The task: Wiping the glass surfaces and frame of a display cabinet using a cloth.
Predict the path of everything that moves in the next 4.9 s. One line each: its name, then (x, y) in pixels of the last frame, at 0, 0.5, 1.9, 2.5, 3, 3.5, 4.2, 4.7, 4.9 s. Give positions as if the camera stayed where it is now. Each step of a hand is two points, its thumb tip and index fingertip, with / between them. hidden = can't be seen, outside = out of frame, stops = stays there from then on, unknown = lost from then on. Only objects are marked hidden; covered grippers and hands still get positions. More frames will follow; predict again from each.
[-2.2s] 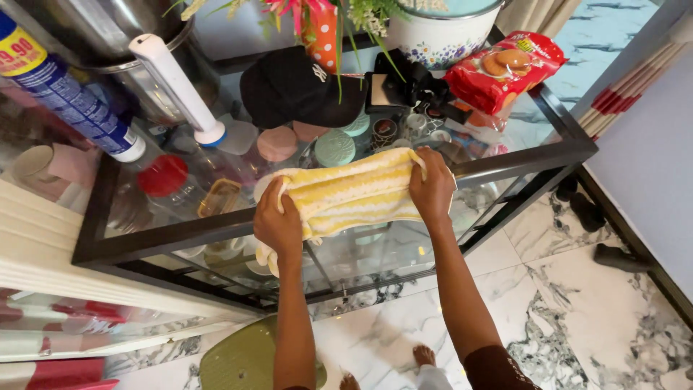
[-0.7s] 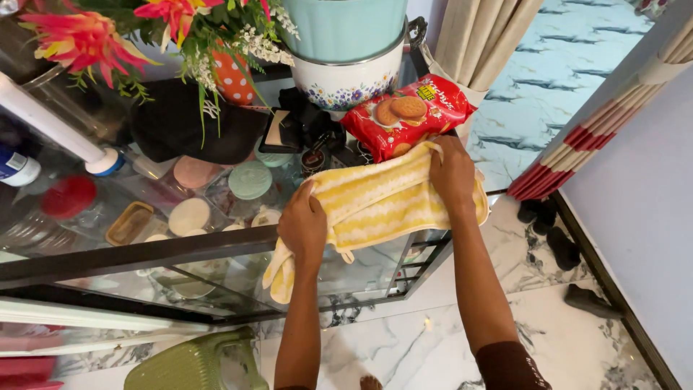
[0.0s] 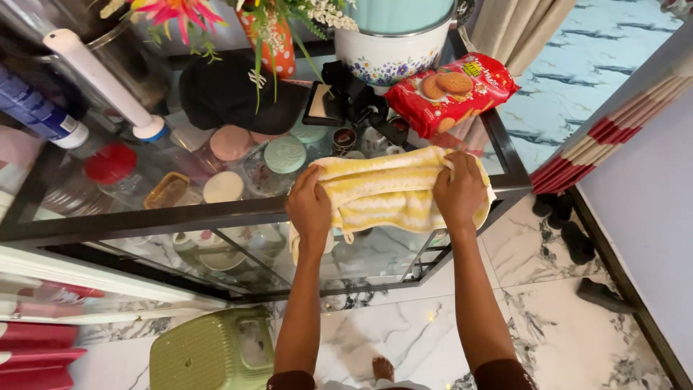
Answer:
yellow and white striped cloth: (384, 193) (313, 195) (240, 199) (240, 182) (194, 199) (98, 219) (140, 192) (124, 184) (120, 190)
left hand: (315, 184)/(318, 168) (248, 183)/(257, 163) (179, 189)/(189, 170) (177, 170)/(185, 151) (128, 196)/(136, 176) (40, 212)/(45, 193) (92, 176)/(95, 169) (77, 192)/(70, 174) (73, 198)/(73, 180)
right hand: (449, 168)/(447, 157) (360, 174)/(370, 161) (294, 179)/(291, 166) (281, 149)/(277, 136) (246, 175)/(243, 161) (134, 212)/(142, 191) (168, 166)/(167, 157) (161, 163)/(154, 151) (152, 169)/(146, 158)

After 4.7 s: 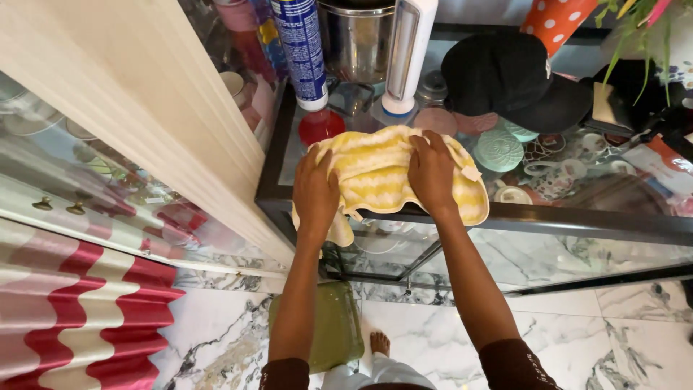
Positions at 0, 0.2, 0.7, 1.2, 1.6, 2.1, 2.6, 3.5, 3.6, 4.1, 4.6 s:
yellow and white striped cloth: (377, 170) (371, 176) (332, 194) (340, 160) (342, 167) (330, 193) (357, 206) (390, 208) (373, 210) (365, 210) (477, 224)
left hand: (333, 172)/(329, 151) (320, 176)/(323, 157) (285, 178)/(288, 158) (295, 143)/(297, 122) (296, 148)/(297, 126) (281, 189)/(280, 163) (297, 208)/(302, 193) (329, 196)/(329, 193) (309, 196)/(311, 193) (294, 200)/(304, 197) (400, 211)/(414, 206)
right hand: (416, 153)/(412, 140) (412, 160)/(408, 146) (371, 183)/(367, 168) (372, 147)/(370, 134) (372, 157)/(371, 143) (369, 195)/(366, 175) (410, 207)/(417, 192) (451, 214)/(457, 195) (432, 215)/(436, 197) (433, 217)/(434, 198) (547, 231)/(551, 213)

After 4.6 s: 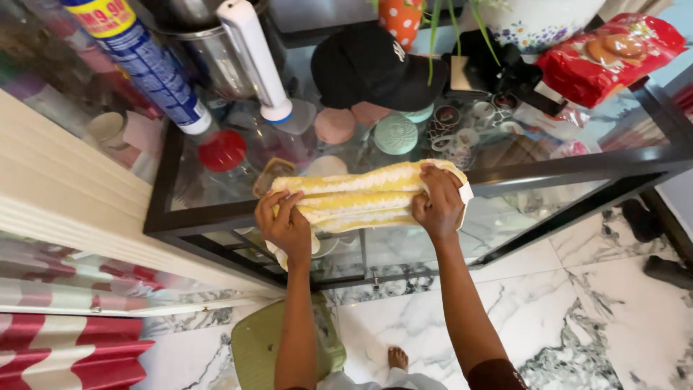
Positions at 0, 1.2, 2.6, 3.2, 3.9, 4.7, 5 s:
yellow and white striped cloth: (362, 198) (416, 193) (573, 182) (659, 164) (654, 146) (597, 175) (533, 184)
left hand: (291, 201)/(299, 194) (342, 197)/(353, 186) (504, 184)/(517, 173) (597, 165)/(608, 149) (603, 150)/(612, 130) (526, 181)/(538, 163) (464, 187)/(475, 168)
right hand: (427, 190)/(423, 172) (479, 187)/(479, 169) (637, 173)/(637, 161) outside outside (653, 156)/(655, 152) (593, 167)/(594, 162)

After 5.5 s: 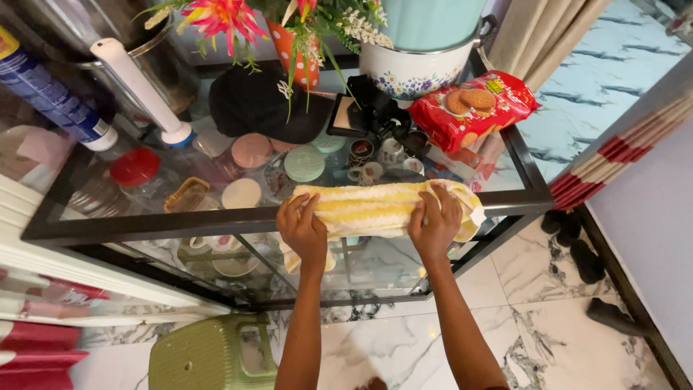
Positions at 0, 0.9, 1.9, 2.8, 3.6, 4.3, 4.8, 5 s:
yellow and white striped cloth: (371, 210) (275, 217) (208, 224) (97, 231) (124, 208) (130, 207) (100, 234) (110, 236)
left hand: (308, 211)/(316, 196) (217, 221)/(222, 206) (152, 227)/(156, 211) (43, 235)/(43, 217) (69, 195)/(79, 176) (78, 195)/(85, 177) (44, 241)/(43, 224) (55, 246)/(56, 227)
right hand: (422, 201)/(423, 193) (328, 204)/(326, 197) (258, 213)/(257, 205) (142, 224)/(137, 214) (158, 177)/(162, 171) (163, 178)/(164, 169) (153, 223)/(149, 212) (162, 230)/(157, 219)

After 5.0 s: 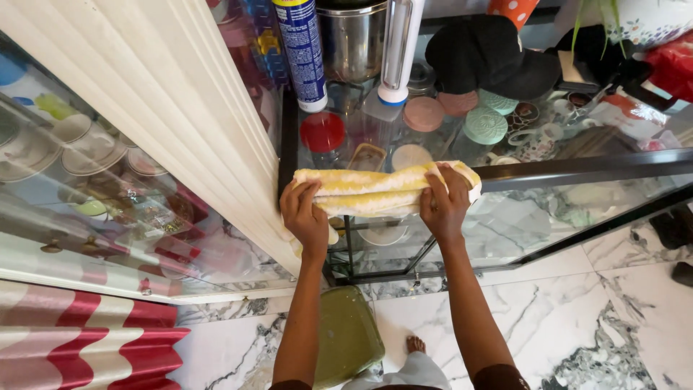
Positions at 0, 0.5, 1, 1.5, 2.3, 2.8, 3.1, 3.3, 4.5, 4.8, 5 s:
yellow and white striped cloth: (375, 192) (452, 182) (526, 179) (524, 176) (611, 171) (652, 161) (652, 168) (660, 170) outside outside outside
left hand: (309, 204)/(318, 183) (381, 193)/(391, 174) (456, 191)/(469, 174) (454, 191)/(467, 172) (533, 187)/(548, 166) (572, 178)/(592, 160) (567, 185)/(587, 166) (576, 187)/(597, 168) outside outside outside
right hand: (429, 186)/(429, 174) (505, 175)/(509, 163) (579, 173)/(585, 162) (586, 167)/(587, 156) (663, 162)/(670, 149) outside outside outside outside outside outside

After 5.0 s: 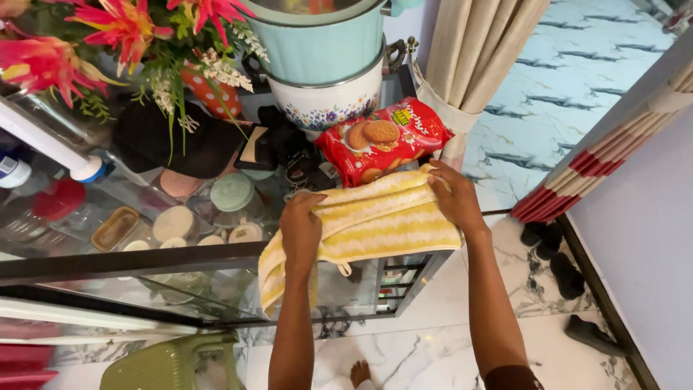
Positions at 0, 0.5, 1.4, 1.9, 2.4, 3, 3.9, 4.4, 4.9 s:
yellow and white striped cloth: (374, 218) (376, 217) (344, 250) (258, 255) (227, 257) (213, 255) (98, 260) (76, 263) (42, 263)
left hand: (309, 214)/(322, 196) (315, 211)/(326, 195) (279, 249)/(286, 236) (194, 255)/(200, 240) (168, 260)/(171, 245) (152, 259)/(156, 245) (42, 265)/(44, 252) (22, 266)/(22, 253) outside
right hand: (430, 180)/(431, 174) (432, 184)/(432, 177) (407, 238)/(406, 230) (316, 242)/(316, 234) (285, 251)/(283, 242) (269, 247)/(267, 238) (154, 255)/(153, 245) (131, 258)/(129, 248) (96, 256)/(93, 246)

